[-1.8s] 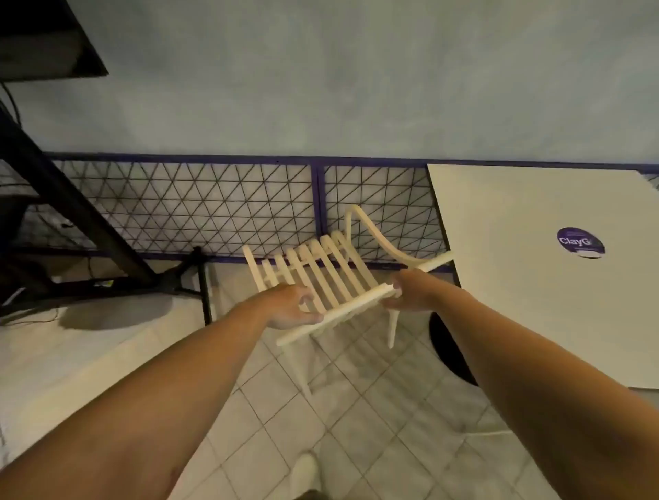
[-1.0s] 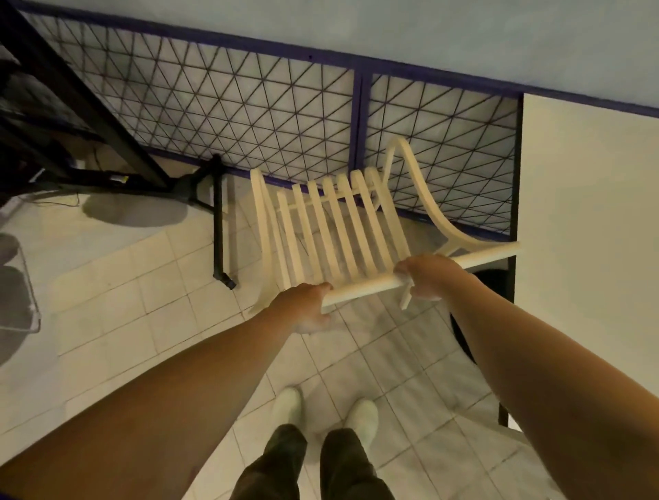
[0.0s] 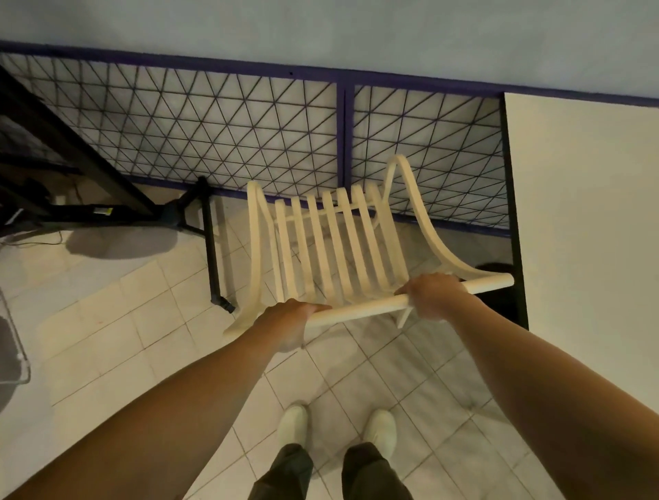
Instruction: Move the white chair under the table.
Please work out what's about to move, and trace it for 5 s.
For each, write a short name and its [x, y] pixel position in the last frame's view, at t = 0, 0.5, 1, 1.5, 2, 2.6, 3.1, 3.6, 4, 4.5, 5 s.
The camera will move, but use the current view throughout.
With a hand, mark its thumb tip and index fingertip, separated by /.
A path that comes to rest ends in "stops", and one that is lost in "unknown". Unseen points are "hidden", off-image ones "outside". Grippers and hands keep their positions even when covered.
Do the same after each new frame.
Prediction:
white slatted armchair: [340, 266] [316, 276] [303, 278] [309, 276] [309, 274] [300, 275] [294, 275] [289, 275] [295, 279] [285, 265] [284, 266]
left hand: [300, 327]/[332, 302] [245, 324]/[291, 309] [241, 324]/[277, 307] [244, 326]/[278, 309] [235, 319]/[279, 305] [222, 305]/[267, 301] [202, 289]/[247, 289] [211, 278]/[245, 282] [205, 277]/[247, 278] [204, 279]/[247, 284] [202, 271]/[244, 278]
right hand: [420, 306]/[397, 293] [373, 336]/[359, 317] [355, 344]/[344, 323] [373, 350]/[343, 318] [369, 346]/[341, 317] [349, 358]/[329, 324] [308, 366]/[301, 328] [292, 365]/[290, 327] [287, 360]/[290, 323] [287, 366]/[290, 323] [279, 363]/[283, 321]

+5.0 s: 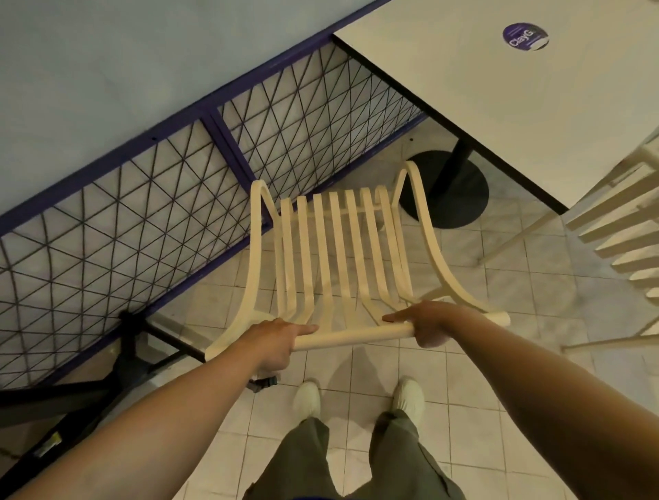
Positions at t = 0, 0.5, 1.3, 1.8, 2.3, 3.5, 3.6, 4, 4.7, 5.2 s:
white slatted armchair: [344, 276] [334, 276] [319, 277] [326, 280] [316, 274] [297, 251] [298, 251] [299, 252] [291, 232] [291, 226]
left hand: [283, 351]/[318, 320] [242, 311]/[286, 302] [231, 313]/[270, 300] [230, 299]/[274, 294] [228, 297]/[271, 295] [207, 236]/[247, 248] [208, 236]/[248, 247] [206, 236]/[248, 248] [205, 248]/[251, 249] [202, 239]/[248, 244]
right hand: [421, 338]/[383, 314] [368, 362]/[347, 324] [337, 360]/[327, 322] [342, 370]/[328, 324] [338, 366]/[321, 320] [278, 327]/[282, 289] [277, 326]/[283, 288] [274, 327]/[281, 289] [278, 326]/[286, 285] [271, 323]/[280, 281]

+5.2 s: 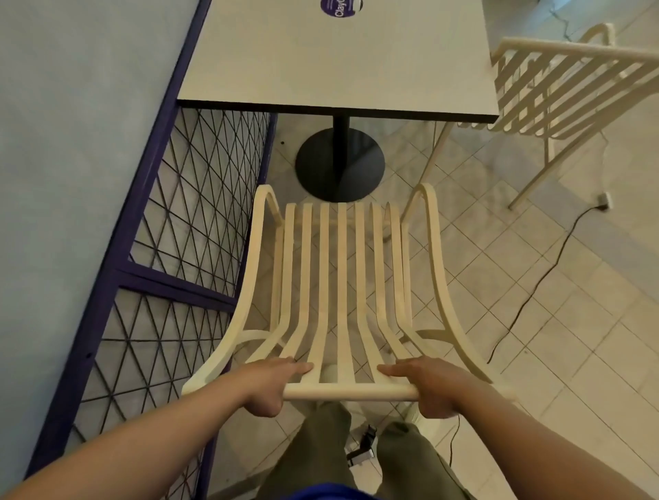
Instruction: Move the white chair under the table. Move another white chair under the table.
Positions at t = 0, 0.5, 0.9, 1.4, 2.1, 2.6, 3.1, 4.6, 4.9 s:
white slatted armchair: [342, 307] [326, 291] [321, 287] [316, 291] [311, 296] [313, 296] [329, 197] stops
left hand: [275, 402]/[314, 359] [242, 370]/[287, 337] [224, 361]/[276, 331] [208, 362]/[264, 335] [206, 376]/[260, 345] [266, 373]/[264, 343] [341, 352]/[329, 328] [585, 199]/[566, 192] [601, 159]/[578, 155]
right hand: [419, 405]/[378, 361] [381, 378]/[345, 340] [375, 377]/[340, 337] [370, 382]/[328, 343] [366, 390]/[324, 351] [341, 388]/[333, 346] [405, 350]/[398, 324] [639, 206]/[626, 198] [653, 163]/[637, 158]

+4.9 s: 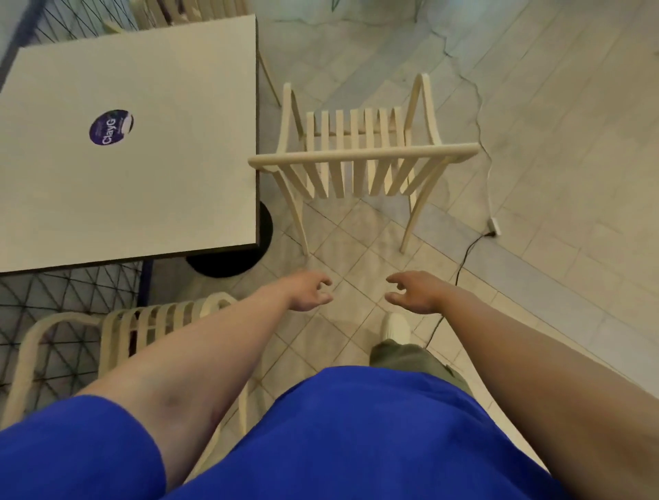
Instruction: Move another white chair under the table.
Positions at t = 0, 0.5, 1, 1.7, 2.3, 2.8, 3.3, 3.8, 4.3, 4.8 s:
white slatted armchair: [357, 165] [357, 165] [357, 158] [355, 158] [363, 150] [368, 140] [363, 143] [364, 142] [367, 135] [366, 132]
left hand: [333, 297]/[329, 281] [354, 179]/[346, 151] [308, 172]/[323, 166] [300, 174]/[334, 161] [335, 178]/[361, 154] [378, 166]/[387, 138] [388, 159]/[390, 135] [382, 160]/[389, 134] [385, 152]/[394, 126] [408, 144]/[405, 119]
right hand: [385, 294]/[389, 276] [404, 167]/[403, 143] [397, 170]/[386, 165] [409, 167]/[385, 159] [437, 141]/[406, 139] [453, 107]/[422, 113] [451, 98]/[423, 106] [460, 91]/[430, 99] [460, 89]/[436, 100] [454, 70]/[429, 84]

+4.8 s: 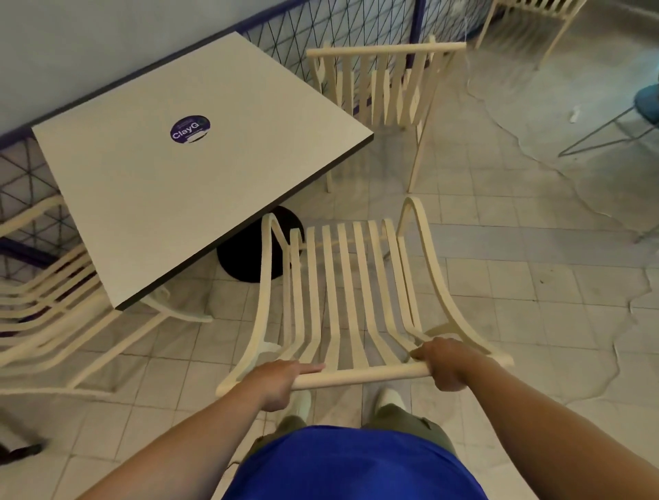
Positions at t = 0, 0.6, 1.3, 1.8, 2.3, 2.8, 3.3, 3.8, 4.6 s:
white slatted armchair: [350, 309] [347, 310] [343, 310] [344, 311] [344, 316] [340, 320] [345, 323] [350, 327] [351, 330]
left hand: [284, 386]/[326, 360] [303, 406]/[336, 365] [302, 402]/[334, 364] [317, 410]/[344, 367] [340, 424]/[358, 374] [341, 430]/[361, 378] [350, 436]/[368, 384] [356, 450]/[375, 391] [353, 455]/[373, 396]
right hand: [436, 377]/[409, 353] [449, 356]/[416, 339] [448, 353]/[415, 336] [448, 342]/[420, 333] [453, 326]/[424, 325] [456, 327]/[421, 323] [465, 326]/[426, 326] [472, 333]/[434, 332] [471, 340]/[432, 333]

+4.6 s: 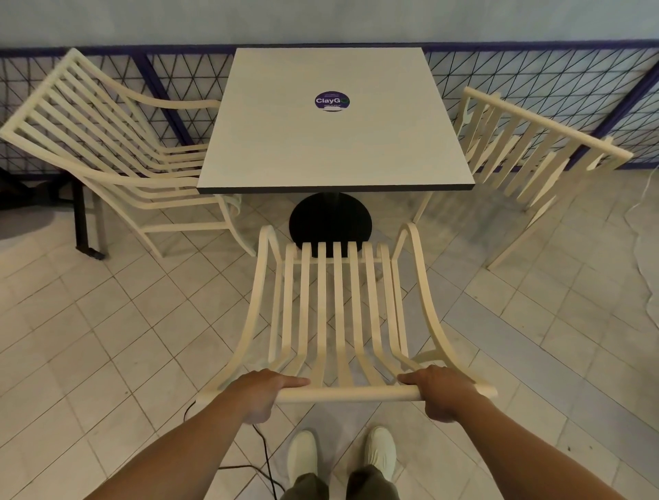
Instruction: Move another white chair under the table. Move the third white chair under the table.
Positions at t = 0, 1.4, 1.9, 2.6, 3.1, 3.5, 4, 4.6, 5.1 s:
white slatted armchair: [339, 327] [338, 326] [334, 336] [328, 315] stops
left hand: [263, 402]/[311, 375] [258, 399]/[305, 374] [297, 398]/[306, 359] [420, 378]/[424, 343] [642, 465]/[624, 415] outside outside [646, 182]/[625, 169] [570, 121]/[562, 109]
right hand: [425, 401]/[397, 371] [420, 401]/[392, 374] [397, 403]/[392, 359] [497, 401]/[503, 361] outside outside outside outside [625, 137]/[618, 129]

